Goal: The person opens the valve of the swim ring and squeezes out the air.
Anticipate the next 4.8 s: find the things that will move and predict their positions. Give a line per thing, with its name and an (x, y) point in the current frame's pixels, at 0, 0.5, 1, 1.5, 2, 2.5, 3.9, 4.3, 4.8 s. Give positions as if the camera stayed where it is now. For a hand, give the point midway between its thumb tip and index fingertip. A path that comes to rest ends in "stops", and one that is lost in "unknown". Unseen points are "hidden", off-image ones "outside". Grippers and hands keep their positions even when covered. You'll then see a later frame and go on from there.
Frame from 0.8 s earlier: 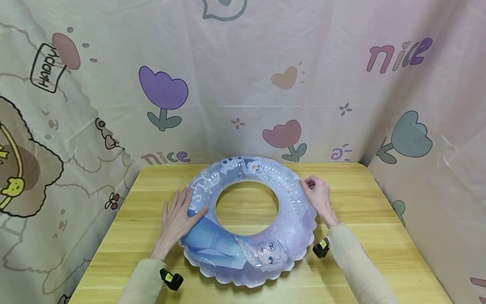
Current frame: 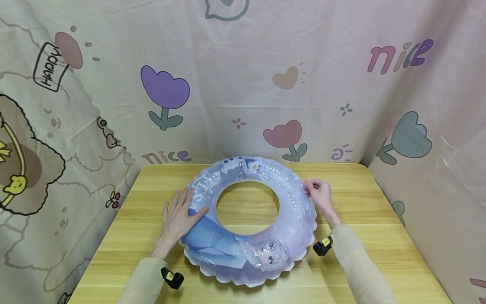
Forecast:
right hand: (302, 184) (306, 183) (290, 204) (277, 218) stops

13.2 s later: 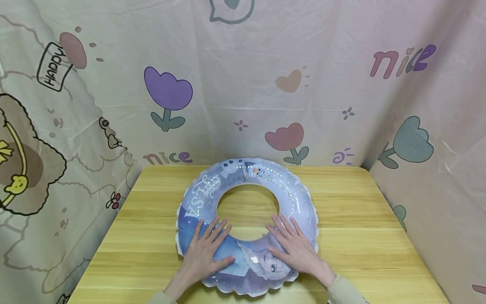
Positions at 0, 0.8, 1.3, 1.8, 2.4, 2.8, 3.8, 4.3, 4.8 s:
right hand: (264, 239) (264, 239) (264, 239) (264, 239) (264, 239) (254, 242) (241, 255) stops

